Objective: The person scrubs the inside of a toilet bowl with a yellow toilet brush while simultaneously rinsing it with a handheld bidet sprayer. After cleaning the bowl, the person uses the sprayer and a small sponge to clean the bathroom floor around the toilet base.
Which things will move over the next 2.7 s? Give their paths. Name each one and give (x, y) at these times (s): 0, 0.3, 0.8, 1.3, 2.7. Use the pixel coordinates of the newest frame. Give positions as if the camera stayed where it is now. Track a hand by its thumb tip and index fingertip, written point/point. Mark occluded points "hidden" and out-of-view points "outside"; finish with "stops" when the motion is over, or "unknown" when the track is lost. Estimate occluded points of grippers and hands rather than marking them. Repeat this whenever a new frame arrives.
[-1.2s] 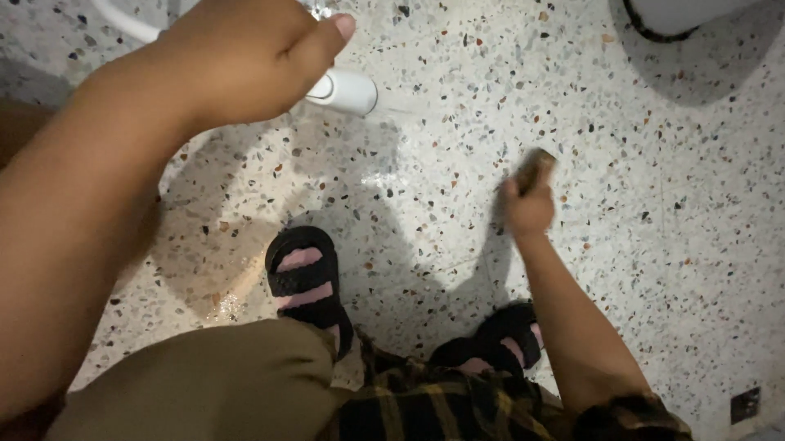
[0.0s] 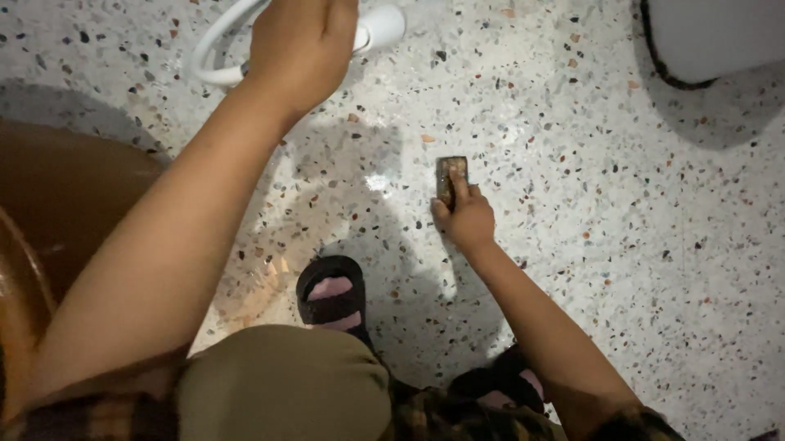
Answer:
white handheld bidet sprayer: (350, 36) (337, 31) (340, 11) outside outside
small brown scrubbing sponge: (453, 183) (450, 174) (440, 129) (424, 84) (401, 36)
left hand: outside/(349, 20) outside/(345, 38) outside/(352, 18) outside outside
right hand: (438, 204)/(457, 172) (433, 193)/(452, 161) (424, 149)/(441, 119) (410, 109)/(424, 81) (395, 61)/(402, 29)

